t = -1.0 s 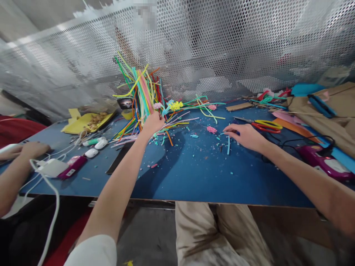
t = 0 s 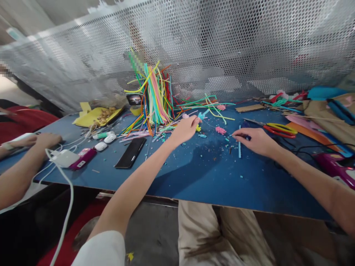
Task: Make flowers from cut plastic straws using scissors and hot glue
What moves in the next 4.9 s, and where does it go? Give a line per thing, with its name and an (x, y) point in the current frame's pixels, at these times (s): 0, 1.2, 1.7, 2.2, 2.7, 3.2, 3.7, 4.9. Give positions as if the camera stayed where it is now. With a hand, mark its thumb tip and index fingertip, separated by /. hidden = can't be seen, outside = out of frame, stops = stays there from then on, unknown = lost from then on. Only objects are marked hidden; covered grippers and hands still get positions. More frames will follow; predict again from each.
light blue straw flower: (202, 116) (221, 138) (221, 139) (215, 132) (214, 131) (213, 132) (217, 137) (218, 138)
dark blue hot glue gun: hidden (256, 129) (256, 129) (256, 129) (257, 133) (270, 108) (250, 138) (248, 140)
short light blue straw piece: hidden (227, 137) (227, 139) (231, 141) (242, 163) stops
left hand: (199, 120)/(199, 125) (213, 140)/(218, 136) (216, 142)/(220, 139) (210, 136)/(211, 133) (208, 134)/(210, 131) (209, 134)/(209, 132) (212, 138)/(213, 137) (213, 140)/(215, 138)
right hand: (237, 138)/(233, 137) (234, 139)/(231, 139) (233, 140)/(229, 140) (235, 144)/(233, 144) (256, 137)/(256, 129) (262, 118)/(258, 116) (246, 148)/(251, 146) (243, 148)/(253, 149)

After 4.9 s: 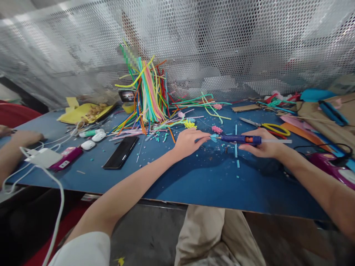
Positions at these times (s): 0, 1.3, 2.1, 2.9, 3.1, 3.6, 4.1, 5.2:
light blue straw flower: (215, 137) (210, 132) (218, 139) (220, 140) stops
dark blue hot glue gun: (245, 140) (261, 127) stops
short light blue straw piece: (238, 164) (237, 166) (225, 138) (226, 140) (226, 141) (225, 141) (225, 142) hidden
left hand: (209, 139)/(211, 137) (205, 134)/(206, 132) (211, 140)/(214, 135) (213, 141)/(215, 137) (213, 142)/(216, 138) (214, 142)/(216, 139) (214, 143)/(215, 139) (214, 144)/(214, 141)
right hand: (239, 148)/(250, 148) (238, 167)/(239, 167) (234, 142)/(231, 138) (232, 143)/(232, 134) (232, 143)/(231, 136) (231, 145)/(229, 136) (230, 145)/(230, 136) (230, 141)/(229, 142)

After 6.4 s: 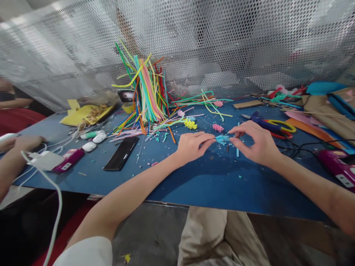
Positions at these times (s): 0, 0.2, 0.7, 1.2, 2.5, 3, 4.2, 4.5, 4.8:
light blue straw flower: (221, 139) (220, 138) (219, 135) (208, 126) (220, 137) stops
left hand: (213, 141)/(215, 138) (213, 141)/(214, 138) (210, 138)/(213, 134) (201, 129)/(205, 125) (212, 141)/(215, 135) (212, 141)/(214, 135) (214, 143)/(216, 137) stops
right hand: (233, 140)/(231, 135) (232, 140)/(232, 138) (243, 124)/(236, 123) (232, 132)/(232, 133) (236, 140)/(227, 139) (234, 142)/(236, 142) (231, 144)/(241, 149) (231, 144)/(241, 150) (231, 144)/(237, 147)

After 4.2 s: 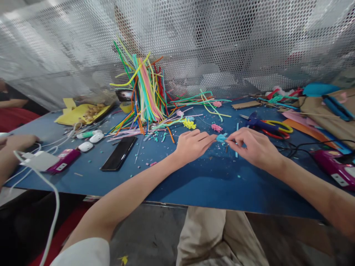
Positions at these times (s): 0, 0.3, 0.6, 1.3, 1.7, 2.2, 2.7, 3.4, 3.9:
right hand: (230, 144)/(240, 149) (231, 145)/(240, 150) (230, 144)/(236, 147) (231, 143)/(234, 142) (230, 143)/(232, 143) (231, 143)/(234, 142) (231, 144)/(236, 145) (232, 140)/(232, 139) (230, 140)/(231, 139)

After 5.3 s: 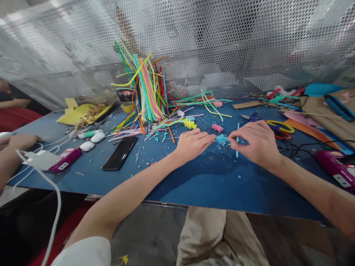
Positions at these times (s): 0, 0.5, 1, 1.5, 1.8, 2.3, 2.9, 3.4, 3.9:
light blue straw flower: (221, 139) (221, 139) (222, 139) (221, 139) (222, 139) (216, 132) stops
left hand: (212, 142)/(215, 137) (213, 142)/(215, 138) (212, 142)/(216, 137) (212, 141)/(216, 137) (213, 142)/(215, 137) (208, 136)/(210, 132) stops
right hand: (233, 138)/(234, 140) (231, 139)/(231, 141) (231, 139)/(233, 140) (231, 137)/(232, 139) (252, 120)/(250, 122) (280, 106)/(275, 112) (236, 133)/(233, 130) (259, 118)/(258, 115) (266, 123)/(273, 127)

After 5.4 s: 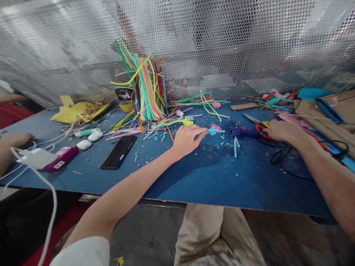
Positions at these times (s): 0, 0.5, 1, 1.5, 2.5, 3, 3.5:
light blue straw flower: (213, 131) (211, 127) (208, 121) (209, 121) (211, 124) stops
scissors with yellow and red handles: (262, 126) (263, 112) (245, 126) (239, 132) stops
left hand: (207, 134)/(207, 132) (205, 132)/(206, 130) (202, 127)/(204, 124) (203, 129)/(204, 125) (205, 132)/(207, 128) stops
right hand: (263, 129)/(269, 130) (254, 118)/(264, 120) (236, 133)/(250, 128) (234, 138)/(246, 129) (238, 138)/(246, 134) (241, 135)/(248, 135) (243, 135)/(250, 137)

